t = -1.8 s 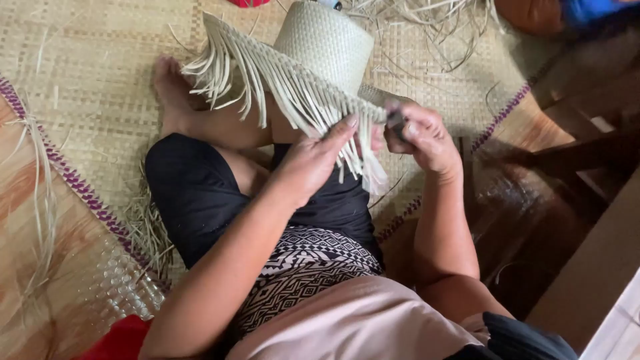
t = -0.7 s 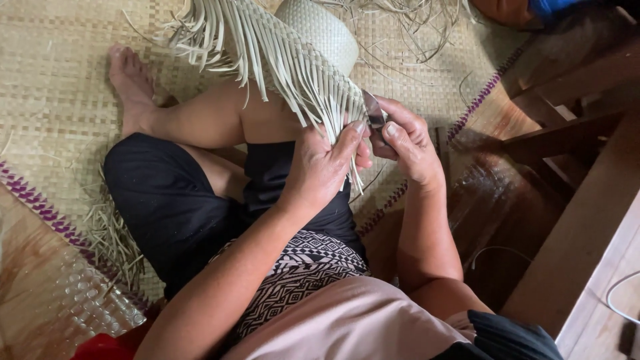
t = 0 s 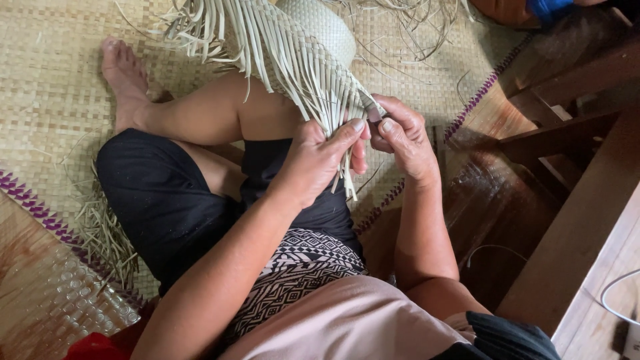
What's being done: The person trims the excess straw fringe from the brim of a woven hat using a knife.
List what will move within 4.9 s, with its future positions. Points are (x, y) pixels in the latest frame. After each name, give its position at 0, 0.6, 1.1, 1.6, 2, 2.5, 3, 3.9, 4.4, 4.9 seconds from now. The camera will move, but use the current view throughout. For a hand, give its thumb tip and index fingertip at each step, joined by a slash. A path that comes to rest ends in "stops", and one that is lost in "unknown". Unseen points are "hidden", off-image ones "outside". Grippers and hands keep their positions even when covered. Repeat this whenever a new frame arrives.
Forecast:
woven straw hat: (292, 54) (287, 51) (287, 49) (289, 51) (291, 48) (290, 49) (289, 49) (301, 54) (292, 58) (281, 72)
small knife with blue handle: (374, 114) (375, 110) (374, 107) (371, 114) (376, 112) (374, 108) (376, 107) (362, 113) (367, 89) (377, 119)
bunch of straw trimmings: hidden hidden hidden hidden hidden hidden hidden (292, 206) (77, 227) hidden
left hand: (362, 121)/(367, 159) (355, 119)/(351, 162) (355, 121)/(351, 163) (358, 116)/(357, 147) (361, 115)/(354, 161) (356, 119)/(350, 167) (352, 117)/(344, 164) (338, 150)/(342, 166) (92, 238)/(87, 230) (196, 148)/(260, 132)
right hand: (386, 122)/(367, 96) (388, 121)/(368, 90) (387, 117)/(370, 91) (381, 117)/(364, 93) (387, 119)/(372, 97) (385, 114)/(364, 88) (387, 112)/(366, 86) (375, 120)/(356, 101) (378, 105)/(369, 94) (386, 133)/(387, 131)

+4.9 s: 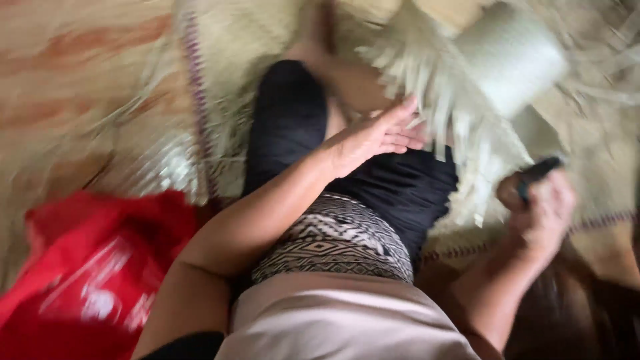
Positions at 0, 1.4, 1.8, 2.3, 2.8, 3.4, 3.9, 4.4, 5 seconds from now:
woven straw hat: (475, 90) (504, 80) (495, 79) (498, 79) (501, 79) (500, 79) (496, 80) (496, 80) (505, 80)
small knife with blue handle: (535, 173) (538, 165) (534, 167) (533, 167) (531, 165) (538, 158) (537, 158) (533, 158) (548, 159)
left hand: (407, 106)/(426, 125) (530, 156)/(521, 181) (529, 157)/(522, 179) (525, 158)/(522, 181) (531, 163)/(522, 181) (535, 153)/(501, 190) (528, 156)/(500, 192) (552, 157)/(514, 196) (538, 156)/(521, 178)
right hand: (539, 188)/(535, 188) (551, 178)/(545, 141) (545, 182)/(541, 147) (543, 179)/(539, 148) (538, 176)/(537, 149) (548, 176)/(546, 143) (547, 177)/(537, 146) (542, 174)/(535, 147) (561, 170)/(560, 134)

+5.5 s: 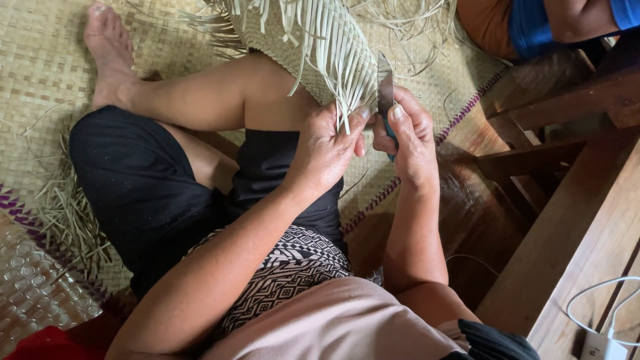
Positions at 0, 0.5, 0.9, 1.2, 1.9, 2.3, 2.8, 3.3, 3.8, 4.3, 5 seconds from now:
woven straw hat: (308, 42) (307, 43) (322, 46) (320, 43) (331, 46) (325, 48) (318, 46) stops
small knife with blue handle: (386, 102) (381, 101) (395, 102) (401, 105) (404, 121) (397, 113) (393, 113) (390, 112) (388, 112) (388, 111) (387, 106)
bunch of straw trimmings: hidden hidden (166, 152) (79, 193) hidden hidden hidden hidden hidden hidden hidden
left hand: (369, 109)/(368, 130) (375, 108)/(370, 149) (162, 176)/(168, 154) (68, 198)/(67, 187) (378, 106)/(352, 119) (374, 111)/(358, 143) (385, 127)/(376, 150) (372, 131)/(372, 154) (383, 123)/(373, 153) (368, 117)/(361, 157) (380, 112)/(369, 153)
right hand: (400, 110)/(382, 83) (392, 108)/(380, 81) (404, 106)/(384, 91) (410, 111)/(390, 100) (416, 129)/(395, 115) (410, 125)/(387, 101) (407, 120)/(385, 101) (402, 120)/(380, 98) (400, 119)/(384, 94) (400, 117)/(382, 88) (398, 114)/(382, 90)

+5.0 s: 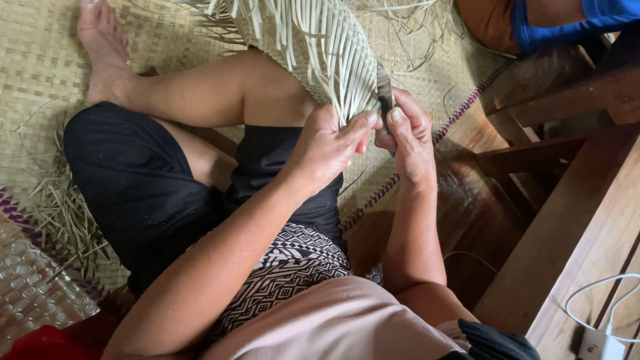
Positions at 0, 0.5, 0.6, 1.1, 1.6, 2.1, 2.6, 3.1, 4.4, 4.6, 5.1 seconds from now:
woven straw hat: (314, 40) (314, 41) (313, 41) (314, 42) (313, 43) (313, 42) (312, 42) (313, 41) (329, 40) (327, 43) (323, 44)
small knife with blue handle: (386, 103) (386, 100) (386, 100) (387, 102) (387, 102) (387, 104) (384, 101) (385, 100) (411, 110) (404, 112) (395, 113)
left hand: (380, 109)/(367, 150) (367, 111)/(360, 153) (367, 113)/(360, 153) (366, 115)/(357, 152) (375, 112)/(371, 144) (364, 113)/(360, 149) (370, 115)/(363, 145) (376, 133)/(370, 159) (398, 107)/(368, 126) (381, 105)/(363, 132) (379, 120)/(367, 140)
right hand: (397, 111)/(381, 86) (399, 109)/(376, 83) (399, 108)/(376, 85) (401, 108)/(375, 90) (398, 107)/(382, 83) (399, 109)/(377, 87) (397, 105)/(378, 83) (395, 103)/(381, 83) (421, 117)/(391, 108) (419, 117)/(390, 104) (408, 118)/(381, 119)

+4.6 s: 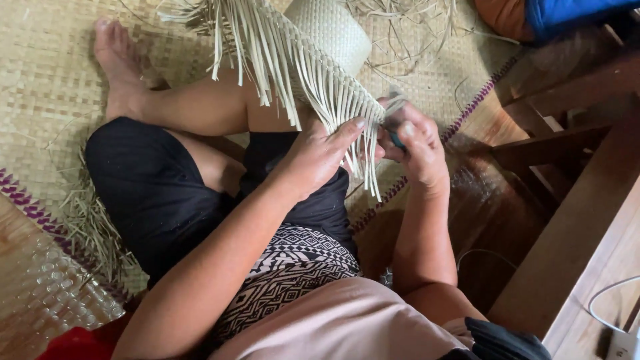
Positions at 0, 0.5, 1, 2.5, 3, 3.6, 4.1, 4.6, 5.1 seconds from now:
small knife with blue handle: (393, 120) (384, 122) (379, 121) (376, 117) (377, 113) (375, 112) (374, 111) (374, 103) (389, 106)
bunch of straw trimmings: hidden hidden hidden hidden hidden hidden hidden (360, 134) (76, 202)
left hand: (363, 117)/(353, 142) (365, 131)/(357, 150) (361, 130)/(356, 159) (353, 129)/(351, 164) (366, 127)/(355, 162) (351, 132)/(344, 163) (354, 127)/(349, 153) (367, 137)/(356, 172) (72, 224)/(81, 213)
right hand: (408, 125)/(380, 113) (397, 127)/(372, 129) (391, 130)/(371, 125) (385, 122)/(366, 105) (389, 120)/(374, 100) (386, 117)/(364, 97) (385, 116)/(365, 96) (385, 111)/(370, 92) (398, 115)/(377, 103)

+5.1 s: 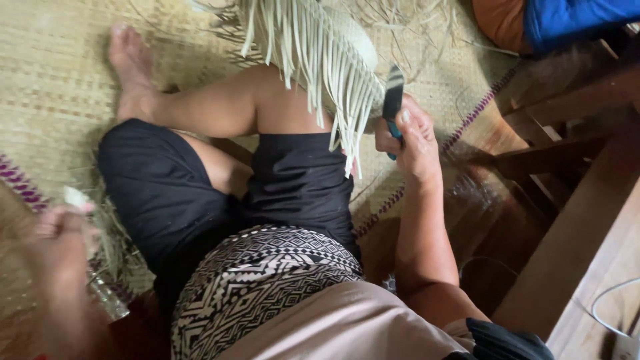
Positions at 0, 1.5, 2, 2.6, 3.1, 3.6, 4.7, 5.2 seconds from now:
woven straw hat: (318, 52) (309, 53) (304, 55) (305, 56) (305, 53) (304, 51) (303, 48) (307, 52)
small knife with blue handle: (392, 104) (392, 123) (382, 121) (379, 121) (384, 115) (379, 110) (378, 106) (374, 105)
left hand: (74, 221)/(82, 210) (380, 124)/(375, 152) (370, 126)/(367, 158) (373, 121)/(358, 133) (361, 125)/(358, 160) (364, 128)/(358, 156) (367, 117)/(362, 152) (360, 129)/(368, 143)
right hand: (401, 113)/(380, 101) (403, 128)/(376, 123) (394, 131)/(375, 110) (391, 129)/(375, 106) (398, 121)/(374, 116) (391, 119)/(372, 101) (388, 113)/(369, 89) (388, 115)/(371, 94)

